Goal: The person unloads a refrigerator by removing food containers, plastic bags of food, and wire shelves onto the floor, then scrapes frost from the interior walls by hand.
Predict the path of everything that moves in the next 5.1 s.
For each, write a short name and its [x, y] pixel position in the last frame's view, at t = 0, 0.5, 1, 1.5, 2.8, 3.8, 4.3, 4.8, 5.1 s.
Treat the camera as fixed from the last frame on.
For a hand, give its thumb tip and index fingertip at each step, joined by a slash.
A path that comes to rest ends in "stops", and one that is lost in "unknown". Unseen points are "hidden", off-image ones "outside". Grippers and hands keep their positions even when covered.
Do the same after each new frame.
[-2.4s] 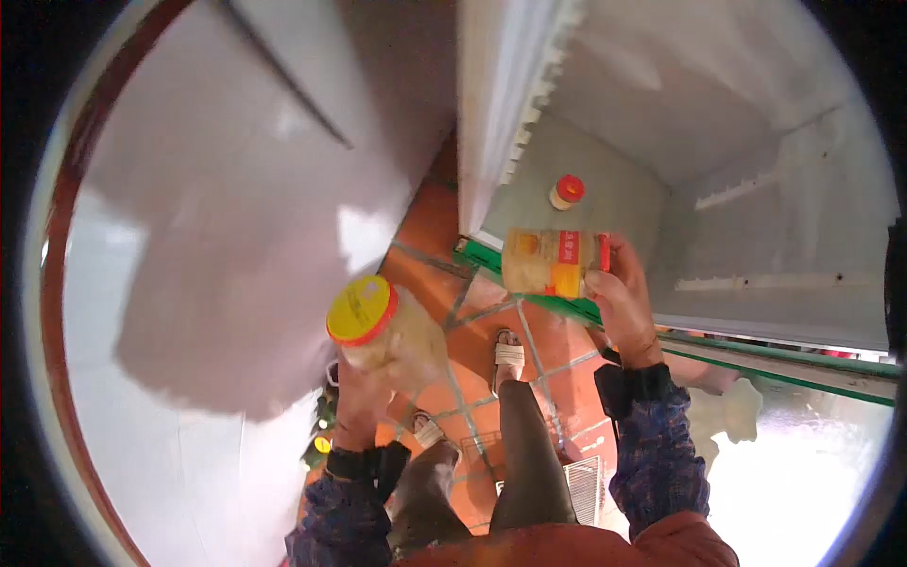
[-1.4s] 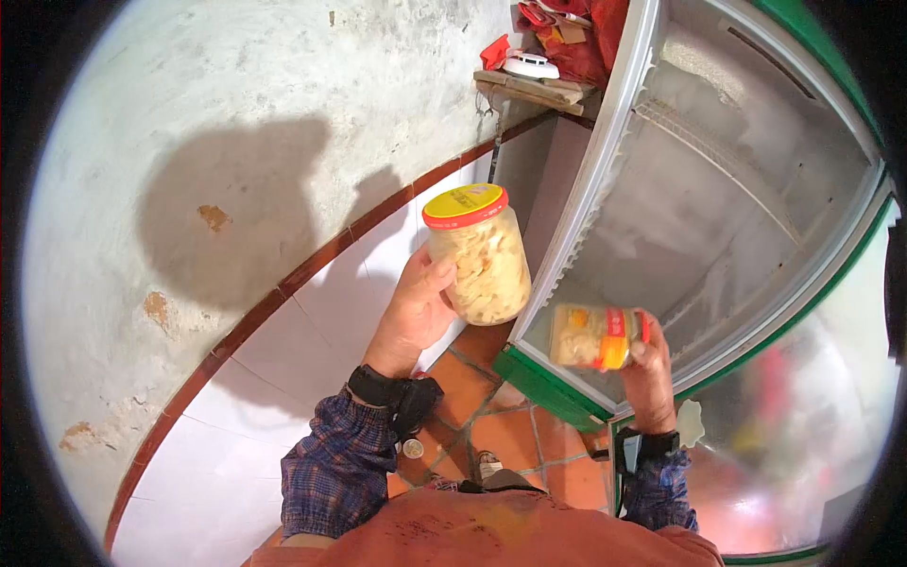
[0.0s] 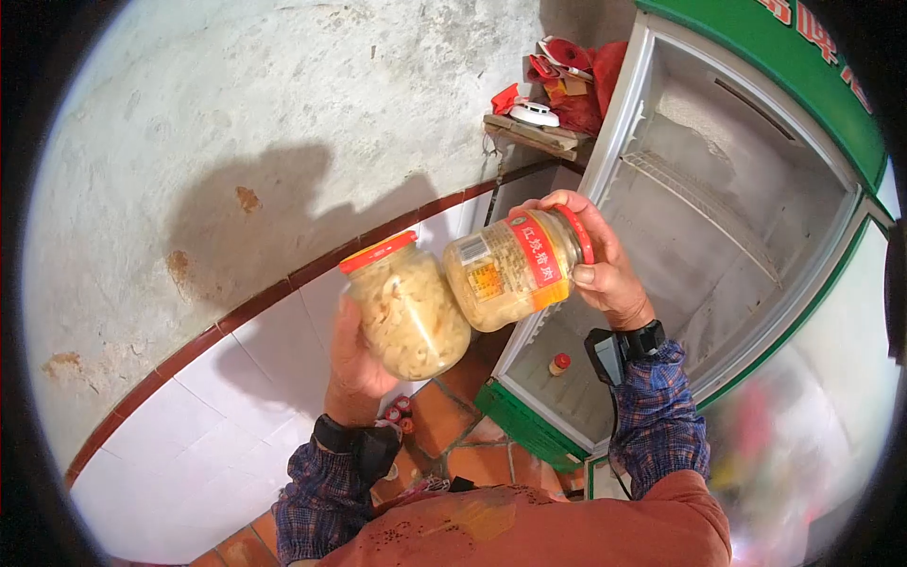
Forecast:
large glass jar of pickles with yellow and red lid: [405, 306] [421, 298] [429, 299] [460, 303] [482, 300] [442, 337] [362, 465] [295, 541] [302, 553]
glass jar with red and yellow label: [517, 266] [517, 256] [523, 261] [550, 272] [552, 245] [496, 281] [408, 411] [324, 496] [308, 510]
left hand: [336, 291]/[398, 258] [358, 283]/[413, 254] [375, 282]/[423, 257] [426, 289]/[459, 264] [434, 280]/[495, 257] [369, 323]/[429, 299] [345, 461]/[349, 448] [282, 542]/[287, 530] [289, 563]/[295, 550]
right hand: [580, 267]/[545, 194] [571, 246]/[538, 188] [570, 249]/[540, 200] [591, 265]/[565, 217] [583, 201]/[564, 198] [503, 268]/[478, 247] [404, 399]/[397, 386] [320, 501]/[313, 485] [310, 516]/[294, 506]

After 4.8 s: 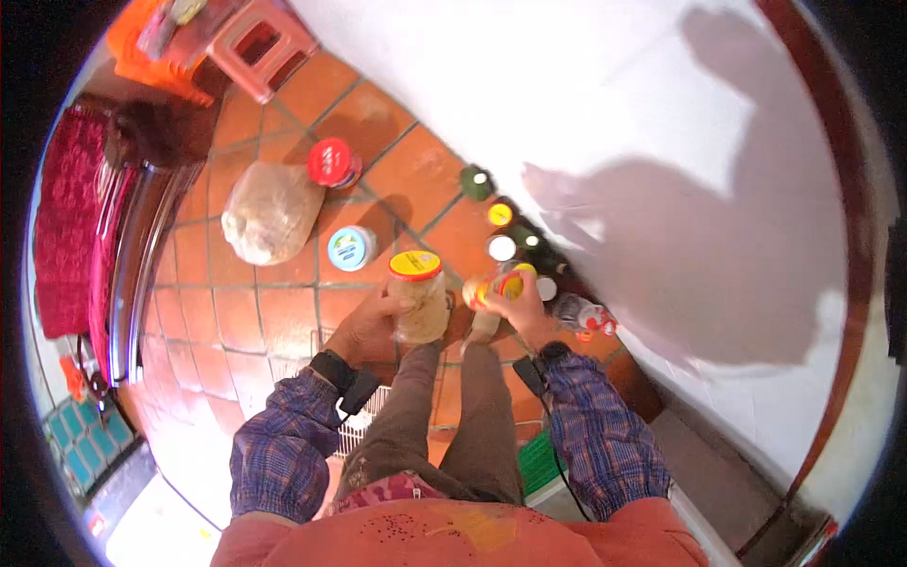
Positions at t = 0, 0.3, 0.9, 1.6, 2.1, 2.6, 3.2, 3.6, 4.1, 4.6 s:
large glass jar of pickles with yellow and red lid: [418, 298] [391, 273] [378, 262] [422, 252] [435, 208] [448, 204] stops
glass jar with red and yellow label: [496, 289] [457, 235] [461, 217] [472, 213] stops
left hand: [412, 300]/[433, 277] [366, 270]/[392, 256] [360, 259]/[378, 247] [425, 264]/[414, 235] [402, 339]/[392, 324] [389, 385]/[383, 380] [392, 326]/[389, 317] [593, 414]/[594, 406] [696, 541]/[720, 533] [715, 501]/[721, 504]
right hand: [491, 293]/[511, 271] [449, 242]/[459, 217] [459, 225]/[454, 205] [418, 250]/[410, 227] [438, 212]/[429, 197] [469, 294]/[462, 285] [549, 437]/[551, 438] [548, 484]/[548, 483] [557, 505]/[561, 502] [618, 495]/[629, 502]

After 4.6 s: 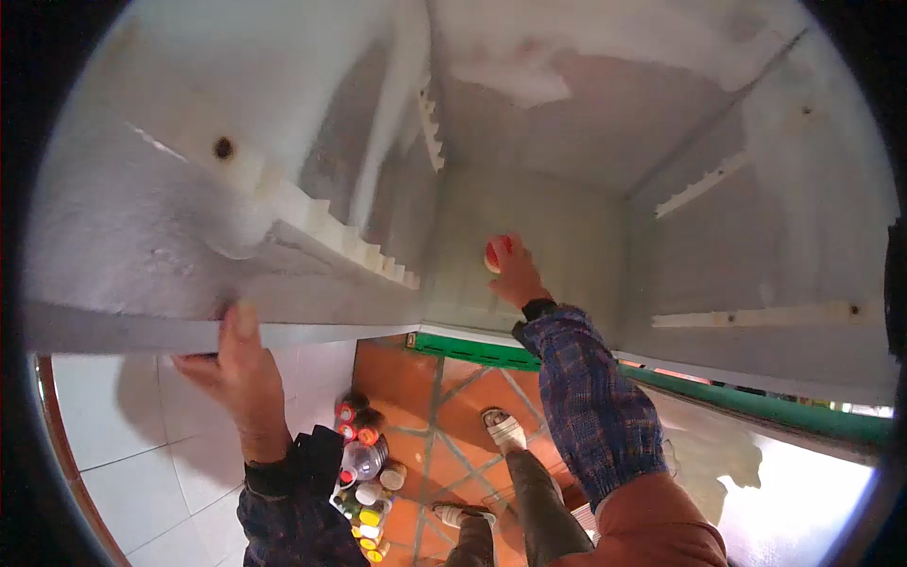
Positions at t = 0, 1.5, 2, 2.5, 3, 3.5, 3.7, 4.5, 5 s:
small jar with red lid: [499, 254] [398, 476] [376, 493] stops
left hand: [238, 309]/[221, 299] outside outside unknown
right hand: [495, 276]/[496, 237] [395, 486]/[382, 475] [382, 500]/[361, 490] unknown

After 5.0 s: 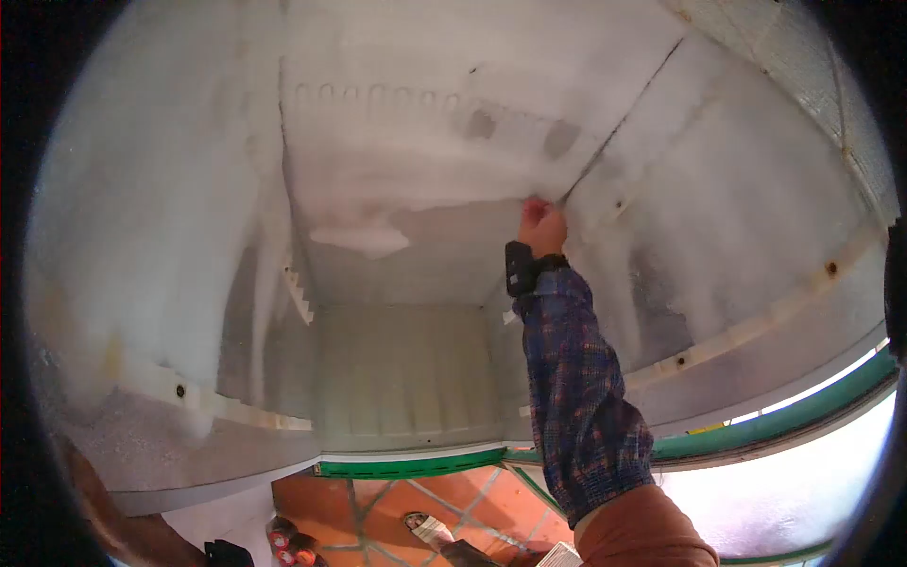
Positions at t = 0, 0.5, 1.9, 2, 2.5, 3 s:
right hand: [526, 204]/[528, 205] [525, 164]/[532, 159] [520, 147]/[548, 148] [521, 148]/[546, 148] [520, 144]/[545, 143] [497, 161]/[534, 155]

